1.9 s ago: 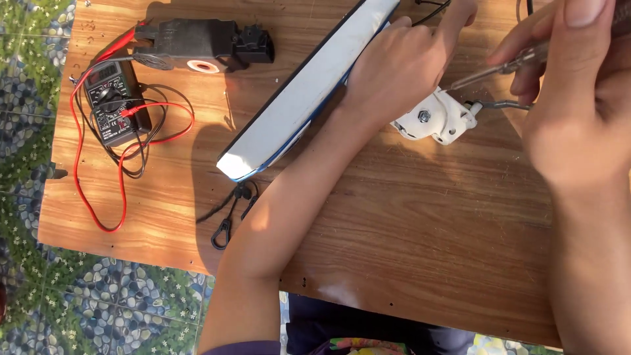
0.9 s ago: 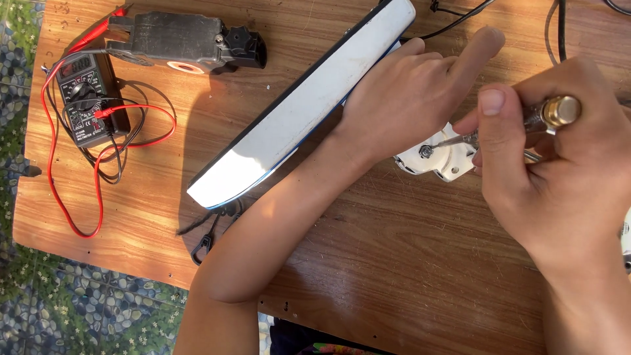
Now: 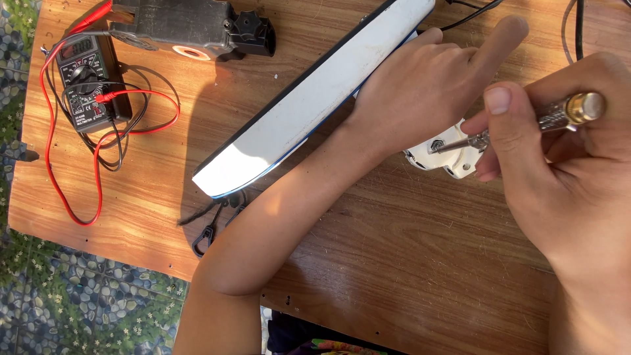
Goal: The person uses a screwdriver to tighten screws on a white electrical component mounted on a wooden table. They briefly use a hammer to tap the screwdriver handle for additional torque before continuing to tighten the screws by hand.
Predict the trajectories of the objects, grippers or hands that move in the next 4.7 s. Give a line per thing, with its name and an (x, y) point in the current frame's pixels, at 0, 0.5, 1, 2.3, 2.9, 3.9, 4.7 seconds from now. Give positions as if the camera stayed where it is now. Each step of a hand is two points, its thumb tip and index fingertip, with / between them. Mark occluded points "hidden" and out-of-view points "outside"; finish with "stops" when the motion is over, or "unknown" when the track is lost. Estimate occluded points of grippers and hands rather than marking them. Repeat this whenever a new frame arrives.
clear-handled screwdriver with brass cap: (532, 124) (525, 150) (533, 128) (533, 141) (548, 100) (486, 94) (481, 112)
white and blue fan base with neck: (317, 102) (319, 101) (321, 99) (310, 108) (307, 134) (302, 142) (302, 142)
left hand: (476, 82)/(502, 44) (470, 82)/(506, 43) (469, 70)/(511, 35) (504, 51)/(512, 45) (504, 128)/(490, 105) (476, 127)/(461, 121) (470, 144)/(455, 137)
right hand: (502, 87)/(519, 108) (465, 103)/(507, 140) (587, 103)/(539, 112) (609, 124)/(543, 149) (543, 96)/(522, 103) outside outside

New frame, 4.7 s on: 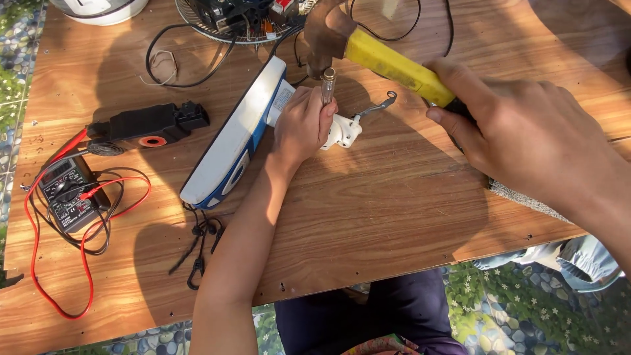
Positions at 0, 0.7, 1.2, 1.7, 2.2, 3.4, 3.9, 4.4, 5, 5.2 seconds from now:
clear-handled screwdriver with brass cap: (327, 90) (320, 89) (319, 92) (312, 90) (309, 91) (321, 87) (322, 86) (324, 89) (327, 90) (329, 88)
claw hammer with yellow and black handle: (434, 91) (456, 96) (506, 54) (482, 59) (561, 22) (499, 70) (453, 90) (505, 128) (543, 156) (543, 152)
right hand: (441, 117)/(437, 71) (451, 128)/(459, 70) (465, 100)/(476, 38) (467, 93)/(444, 37) (504, 79)/(497, 0) (466, 89)/(467, 38) (452, 107)/(453, 64) unknown

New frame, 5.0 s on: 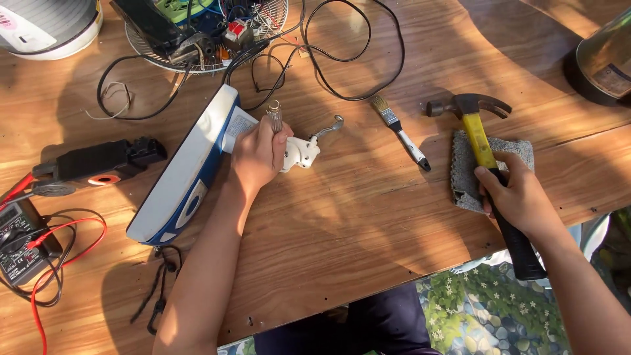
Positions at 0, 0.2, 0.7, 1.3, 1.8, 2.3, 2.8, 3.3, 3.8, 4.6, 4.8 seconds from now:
clear-handled screwdriver with brass cap: (276, 118) (277, 116) (272, 116) (273, 126) (275, 136) (307, 139) (315, 147) (319, 154) (316, 137) (274, 142) (281, 126)
white and blue fan base with neck: (195, 168) (195, 168) (195, 168) (191, 165) (191, 167) (189, 166) (188, 166) (189, 165) (187, 164) (184, 169) (181, 170)
left hand: (278, 131)/(280, 134) (279, 131)/(281, 135) (279, 135)/(276, 135) (266, 135)/(265, 136) (266, 120)/(269, 116) (264, 123)/(273, 111) (251, 135)/(270, 115) (255, 134)/(270, 116) (253, 134)/(267, 116) (262, 125)/(270, 118) (255, 129)/(266, 114)
right hand: (479, 171)/(486, 158) (481, 172)/(496, 158) (284, 127)/(296, 79) (274, 130)/(280, 131) (285, 131)/(292, 136) (308, 138)/(312, 136) (319, 144)/(327, 147) (326, 151)/(335, 158) (320, 131)/(333, 138) (277, 137)/(286, 131) (275, 121)/(283, 121)

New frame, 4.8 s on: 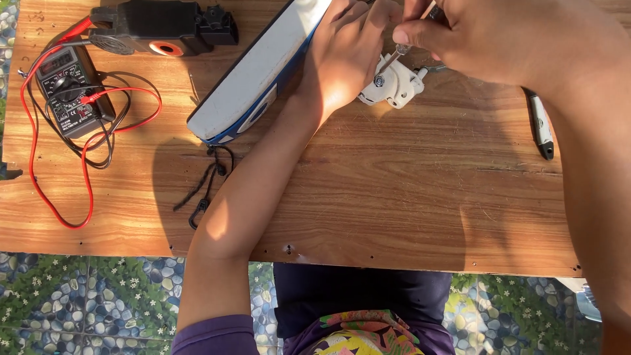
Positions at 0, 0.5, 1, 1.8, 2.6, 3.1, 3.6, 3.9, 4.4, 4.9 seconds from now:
clear-handled screwdriver with brass cap: (406, 43) (403, 50) (400, 58) (431, 94) (397, 70) (388, 62) (435, 44) (443, 38) (389, 78) (441, 52)
white and blue fan base with neck: (269, 65) (271, 68) (272, 56) (273, 63) (271, 62) (263, 78) (257, 81) (260, 80) (262, 76) (273, 60)
left hand: (364, 37)/(391, 19) (391, 69)/(387, 32) (368, 43)/(375, 44) (368, 31)/(393, 26) (367, 39)/(389, 24) (370, 42)/(366, 44) (355, 42)/(369, 43) (352, 43)/(378, 30) (374, 37)/(383, 27) (363, 34)/(383, 21)
right hand: (403, 32)/(410, 37) (407, 66)/(392, 54) (407, 45)/(406, 55) (435, 94)/(444, 99) (404, 73)/(415, 72) (387, 51)/(392, 62) (440, 26)/(461, 46) (447, 22)/(477, 49) (382, 79)/(404, 76) (432, 49)/(452, 45)

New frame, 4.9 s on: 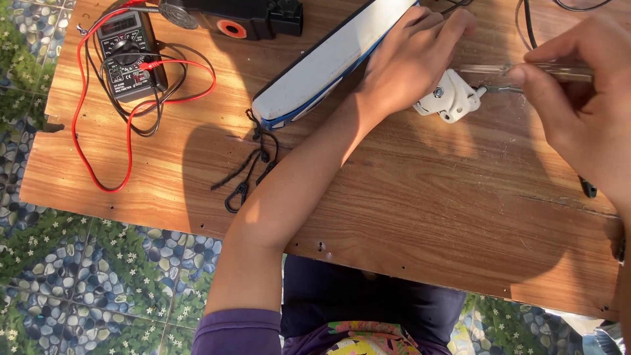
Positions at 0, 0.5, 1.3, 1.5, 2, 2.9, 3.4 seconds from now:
clear-handled screwdriver with brass cap: (523, 70) (529, 127) (467, 107) hidden hidden (473, 136) (478, 107)
white and blue fan base with neck: (340, 54) (337, 62) (335, 71) (337, 69) (338, 68) (337, 75) (326, 80)
left hand: (436, 42)/(463, 33) (428, 53)/(464, 39) (444, 48)/(469, 41) (447, 52)/(468, 44) (445, 55)/(467, 45) (445, 46)/(471, 44) (447, 48)/(447, 50)
right hand: (514, 66)/(535, 65) (540, 115)/(552, 130) (488, 104)/(503, 96) (506, 81)/(499, 108) (505, 91)/(503, 116) (473, 146)/(493, 160) (479, 111)/(509, 132)

